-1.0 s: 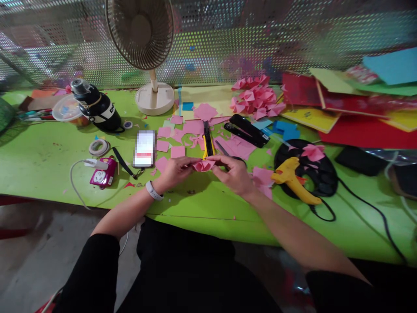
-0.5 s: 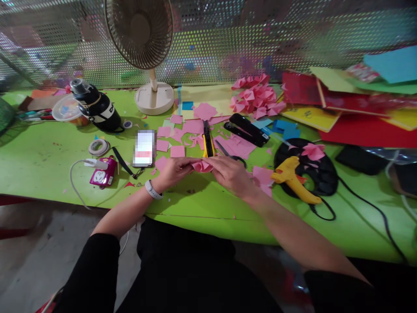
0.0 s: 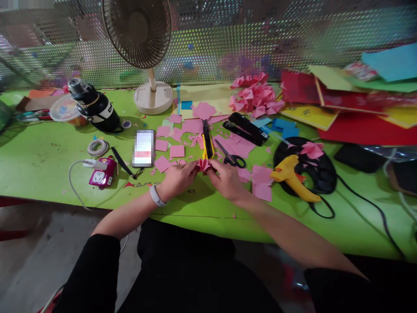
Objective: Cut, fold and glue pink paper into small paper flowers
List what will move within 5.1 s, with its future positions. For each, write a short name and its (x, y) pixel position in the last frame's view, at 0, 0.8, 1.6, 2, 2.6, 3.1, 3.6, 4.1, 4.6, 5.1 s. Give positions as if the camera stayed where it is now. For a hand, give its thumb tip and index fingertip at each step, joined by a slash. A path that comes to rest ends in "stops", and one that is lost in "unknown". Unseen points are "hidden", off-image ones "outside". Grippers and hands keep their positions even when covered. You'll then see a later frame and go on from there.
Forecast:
folded pink paper flower: (203, 164) (202, 162) (202, 160) (202, 161) (196, 170) stops
narrow pink paper strip: hidden hidden hidden hidden hidden (180, 158) (186, 159) (201, 160) (196, 158) (195, 159)
left hand: (197, 169)/(198, 164) (193, 166)/(197, 164) (195, 162)/(195, 163) (197, 163)/(196, 165) (192, 159)/(188, 162) (187, 160)/(183, 158) (182, 155)/(178, 156) (198, 165)/(196, 154) (197, 156)/(192, 158) (195, 156)/(190, 156)
right hand: (205, 167)/(200, 167) (205, 167)/(200, 166) (208, 163)/(206, 165) (208, 166)/(206, 168) (209, 174)/(209, 178) (218, 162)/(222, 166) (210, 166)/(212, 168) (204, 167)/(203, 167) (227, 164)/(236, 164) (236, 166)/(243, 166)

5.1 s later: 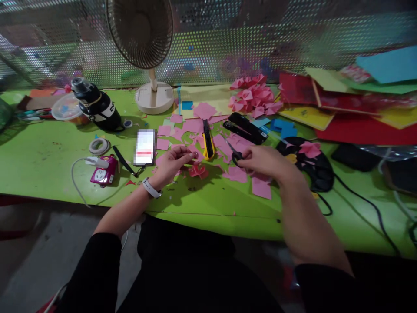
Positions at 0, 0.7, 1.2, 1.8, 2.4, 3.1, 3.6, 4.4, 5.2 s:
black-handled scissors: (234, 153) (211, 162) (210, 165) stops
left hand: (196, 154)/(191, 154) (188, 146)/(183, 149) (191, 149)/(186, 150) (191, 150)/(185, 151) (190, 149)/(186, 151) (189, 147)/(184, 149) (189, 148)/(185, 150) (190, 150)/(188, 152) (190, 150)/(190, 146)
right hand: (237, 164)/(243, 164) (213, 175)/(218, 170) (212, 177)/(216, 171) (213, 178)/(216, 172) (212, 177)/(217, 172) (211, 173)/(218, 173) (211, 177)/(217, 174) stops

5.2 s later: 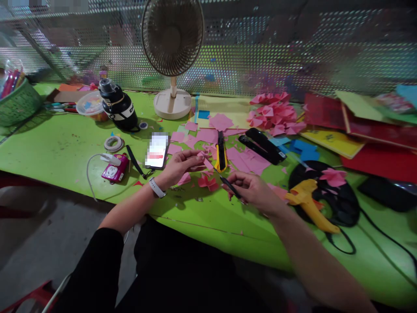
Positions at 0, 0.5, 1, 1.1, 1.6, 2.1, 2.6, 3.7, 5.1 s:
black-handled scissors: (222, 177) (220, 178) (218, 177) (218, 177) (255, 156) (249, 165) stops
narrow pink paper strip: (207, 163) (206, 163) (205, 163) (205, 162) (200, 163) (200, 160) (211, 169) (213, 171) (216, 167)
left hand: (204, 159)/(204, 155) (203, 159)/(206, 149) (202, 159)/(206, 154) (202, 159)/(205, 154) (199, 157)/(201, 155) (202, 157)/(202, 157) (205, 161)/(202, 159) (212, 171)/(213, 171) (212, 170)/(212, 166)
right hand: (220, 187)/(226, 188) (218, 186)/(225, 188) (217, 185)/(224, 189) (217, 185)/(223, 188) (248, 164)/(255, 168) (247, 170)/(258, 173) (218, 172)/(218, 171) (213, 175)/(215, 176) (220, 168)/(216, 164)

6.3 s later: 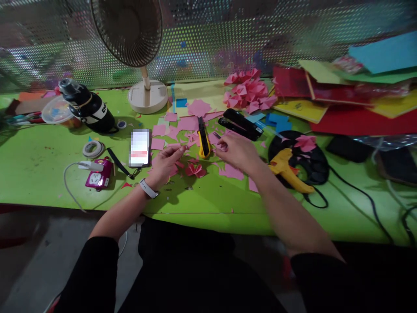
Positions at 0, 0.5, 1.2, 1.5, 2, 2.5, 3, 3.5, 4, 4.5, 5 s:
right hand: (215, 150)/(217, 148) (215, 147)/(215, 151) (211, 142)/(211, 145) (210, 143)/(211, 146) (195, 153)/(196, 156) (192, 155)/(191, 158) (192, 153)/(193, 154) (195, 152)/(196, 153) (205, 144)/(204, 146) (191, 155)/(191, 156) (190, 154)/(188, 155)

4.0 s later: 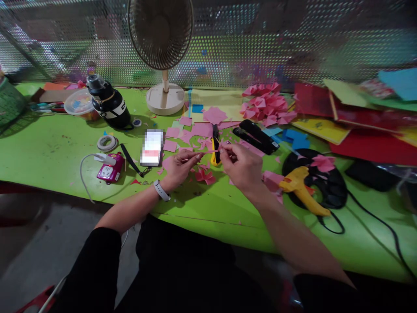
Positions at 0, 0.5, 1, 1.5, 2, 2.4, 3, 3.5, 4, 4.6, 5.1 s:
narrow pink paper strip: (210, 151) (202, 155) (204, 154) (206, 156) (206, 156) (206, 157) (206, 158) (208, 158) (205, 159) stops
right hand: (221, 151)/(219, 152) (206, 159)/(205, 160) (205, 159)/(201, 159) (204, 161)/(199, 161) (204, 162)/(199, 162) (202, 164)/(199, 165) (205, 163)/(201, 164) (204, 163)/(203, 164) (203, 164)/(202, 164) (203, 162)/(200, 161) (200, 165)/(203, 166)

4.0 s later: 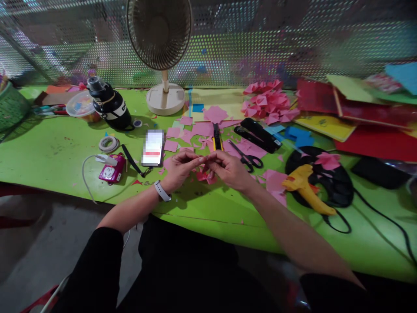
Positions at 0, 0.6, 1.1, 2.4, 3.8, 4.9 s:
right hand: (203, 164)/(202, 163) (204, 161)/(201, 161) (201, 164)/(204, 165) (201, 165)/(202, 165) (208, 157)/(209, 158) (204, 162)/(205, 162)

